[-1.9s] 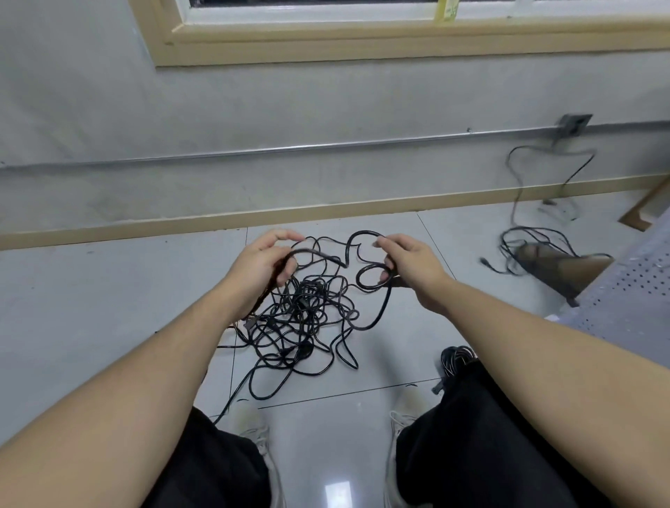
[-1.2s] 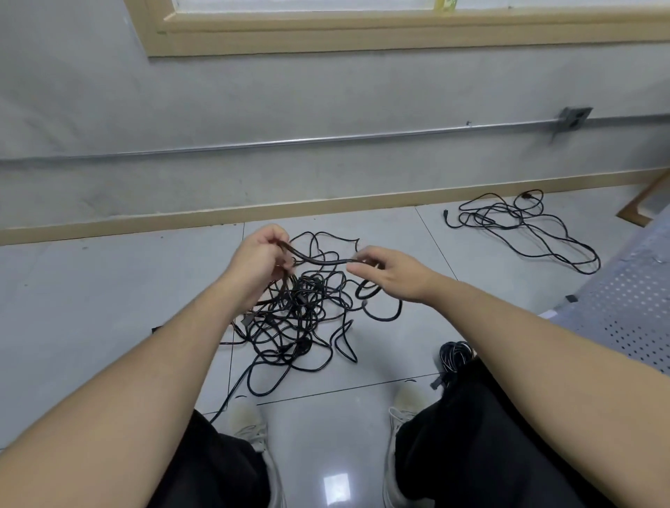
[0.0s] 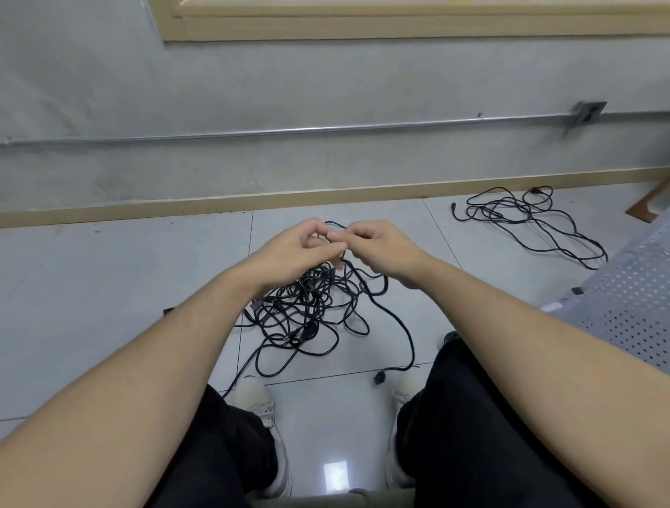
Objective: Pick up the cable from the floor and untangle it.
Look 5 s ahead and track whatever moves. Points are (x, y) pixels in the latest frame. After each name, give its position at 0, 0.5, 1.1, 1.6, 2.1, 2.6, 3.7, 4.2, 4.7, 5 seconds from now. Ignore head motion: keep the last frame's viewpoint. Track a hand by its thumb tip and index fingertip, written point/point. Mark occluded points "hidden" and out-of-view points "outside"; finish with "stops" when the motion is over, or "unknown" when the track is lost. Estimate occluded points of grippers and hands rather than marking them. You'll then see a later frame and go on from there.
black power cable: (354, 268) (333, 245) (334, 243) (322, 242) (348, 254) (340, 226) (370, 243) (331, 215) (373, 239) (350, 237)
left hand: (343, 248)/(341, 243) (289, 227)/(260, 250) (333, 247)/(311, 271) (267, 244)/(268, 233) (359, 259)/(352, 280) (303, 231)/(303, 246) (353, 244)/(335, 265) (290, 224)/(295, 218) (345, 235)/(346, 250) (299, 236)/(302, 250)
right hand: (330, 235)/(342, 253) (372, 276)/(390, 282) (340, 262)/(360, 272) (377, 243)/(404, 259) (351, 244)/(370, 270) (368, 247)/(390, 271) (362, 268)/(384, 282) (380, 244)/(404, 262) (376, 272)/(400, 274) (386, 269)/(406, 275)

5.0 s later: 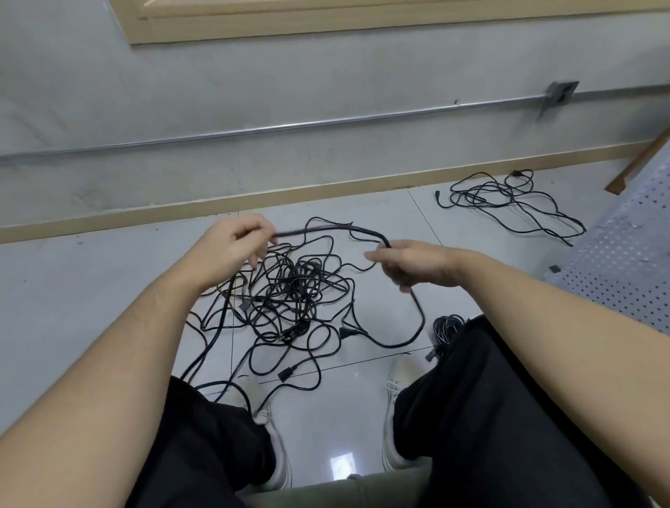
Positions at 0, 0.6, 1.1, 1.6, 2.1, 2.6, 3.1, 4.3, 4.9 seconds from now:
black power cable: (325, 228) (321, 213) (333, 246) (336, 207) (342, 241) (302, 225) (267, 258) (327, 196) (345, 231)
left hand: (272, 231)/(278, 244) (277, 203)/(283, 222) (330, 257)/(328, 256) (317, 220)/(329, 245) (347, 229)/(339, 256) (298, 199)/(312, 203) (236, 197)/(254, 192) (329, 209)/(321, 234) (352, 241)/(349, 257)
right hand: (364, 258)/(384, 263) (345, 272)/(362, 270) (341, 237)/(355, 249) (353, 201)/(366, 214) (349, 168)/(352, 185) (325, 264)/(308, 265) (334, 273)/(350, 277) (350, 172)/(360, 178) (352, 180)/(352, 184)

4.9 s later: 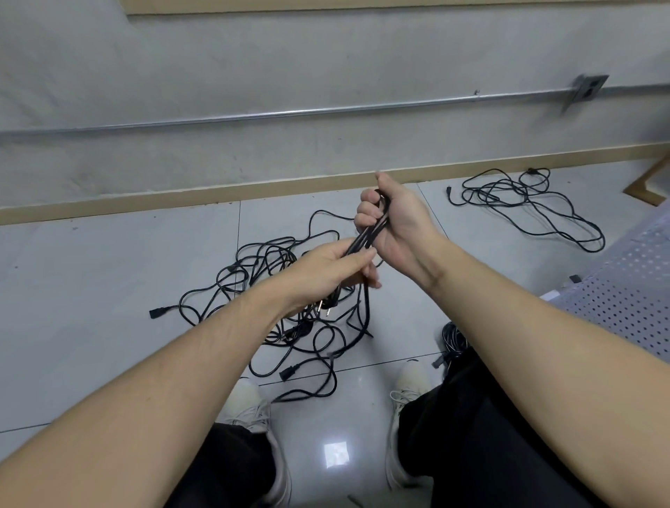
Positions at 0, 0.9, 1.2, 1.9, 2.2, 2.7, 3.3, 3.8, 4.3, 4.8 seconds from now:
black power cable: (363, 239) (270, 234) (245, 199) (325, 218) (315, 210) (340, 226) (331, 223) (238, 198) (304, 215) (339, 243)
left hand: (372, 252)/(367, 271) (259, 186)/(272, 182) (259, 184)/(265, 191) (338, 221)/(327, 247) (330, 212)/(320, 241) (358, 229)/(369, 245) (358, 221)/(364, 239) (249, 183)/(257, 207) (319, 208)/(322, 241) (347, 252)/(338, 275)
right hand: (372, 182)/(372, 185) (300, 279)/(317, 293) (324, 252)/(328, 267) (332, 221)/(362, 232) (355, 192)/(359, 205) (362, 187)/(383, 192) (375, 189)/(347, 206) (318, 291)/(347, 304) (343, 226)/(348, 239) (353, 222)/(369, 225)

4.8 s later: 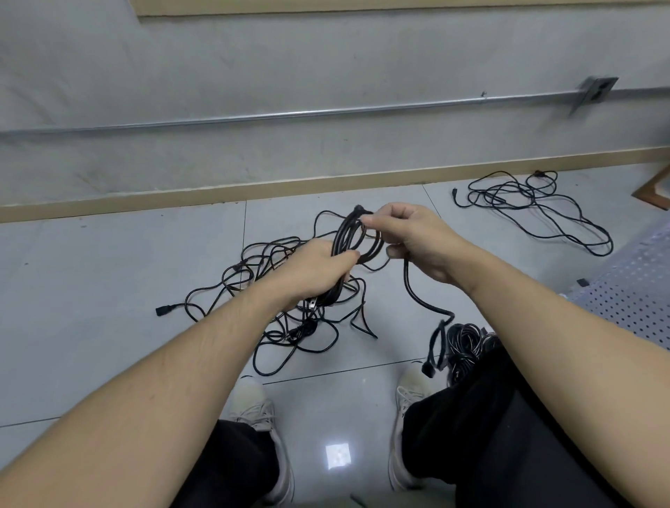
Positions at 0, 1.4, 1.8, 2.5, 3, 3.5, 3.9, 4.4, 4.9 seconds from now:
black power cable: (345, 243) (350, 240) (335, 228) (290, 212) (244, 202) (256, 204) (335, 235) (337, 245) (342, 243)
left hand: (354, 252)/(344, 275) (376, 245)/(366, 272) (351, 230)/(349, 240) (301, 199)/(286, 216) (249, 190)/(250, 206) (260, 191)/(277, 215) (358, 211)/(356, 254) (347, 265)/(351, 273) (358, 262)/(369, 259)
right hand: (360, 222)/(376, 225) (358, 192)/(373, 205) (350, 192)/(344, 221) (382, 239)/(357, 241) (335, 275)/(336, 292) (349, 216)/(343, 236) (352, 219)/(369, 233) (354, 217)/(350, 214) (357, 201)/(371, 207)

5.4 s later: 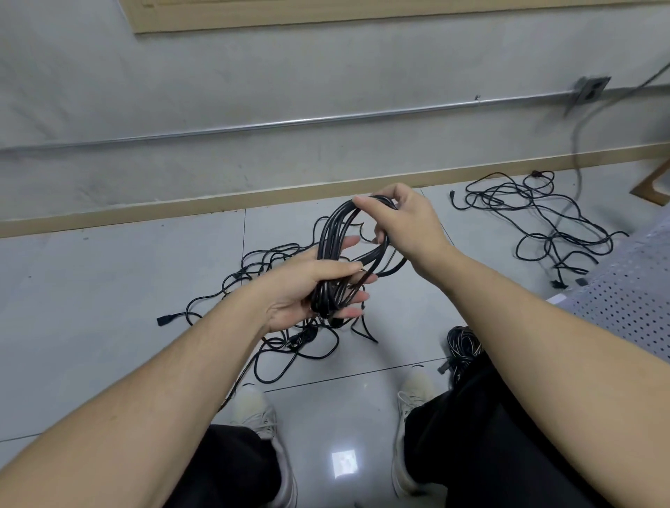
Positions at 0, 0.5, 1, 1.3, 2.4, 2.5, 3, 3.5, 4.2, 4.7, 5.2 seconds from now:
black power cable: (337, 251) (333, 250) (366, 290) (365, 276) (316, 238) (331, 270) (372, 264) (301, 232) (381, 282) (324, 246) (316, 242)
left hand: (359, 268)/(362, 245) (347, 272)/(348, 270) (360, 318)/(354, 309) (369, 305)/(362, 290) (306, 226)/(297, 239) (318, 231)/(309, 252) (371, 260)/(354, 276) (281, 215)/(285, 237) (378, 254)/(353, 282) (300, 217)/(302, 232) (303, 220)/(306, 252)
right hand: (355, 196)/(369, 204) (360, 216)/(387, 228) (361, 225)/(374, 227) (367, 241)/(376, 260) (316, 260)/(318, 261) (326, 236)/(327, 240) (356, 229)/(364, 240) (332, 278)/(349, 280) (362, 239)/(374, 249) (337, 287)/(355, 296) (327, 276)/(317, 259)

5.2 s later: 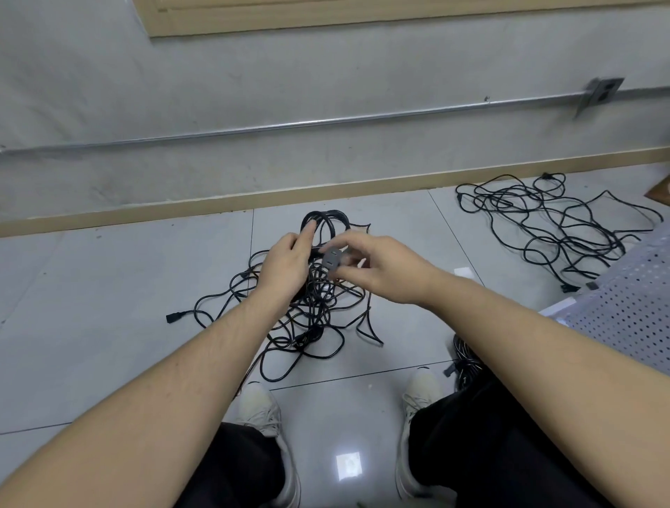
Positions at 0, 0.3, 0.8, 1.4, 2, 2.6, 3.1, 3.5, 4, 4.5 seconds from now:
black power cable: (322, 241) (326, 240) (336, 243) (329, 228) (352, 239) (345, 233) (347, 244) (367, 240) (433, 257) (465, 327)
left hand: (310, 219)/(312, 251) (316, 225)/(325, 251) (323, 211)/(334, 231) (304, 202)/(316, 223) (379, 259)/(349, 238) (367, 238)/(350, 244) (365, 255)/(354, 249) (385, 249)/(372, 241) (437, 266)/(437, 263) (467, 339)/(462, 338)
right hand: (332, 275)/(323, 258) (329, 241)/(329, 228) (364, 205)/(352, 209) (336, 212)/(353, 190) (354, 223)/(359, 237) (358, 221)/(360, 225) (358, 241)/(359, 223) (394, 200)/(390, 197) (460, 227)/(455, 226) (479, 308)/(475, 308)

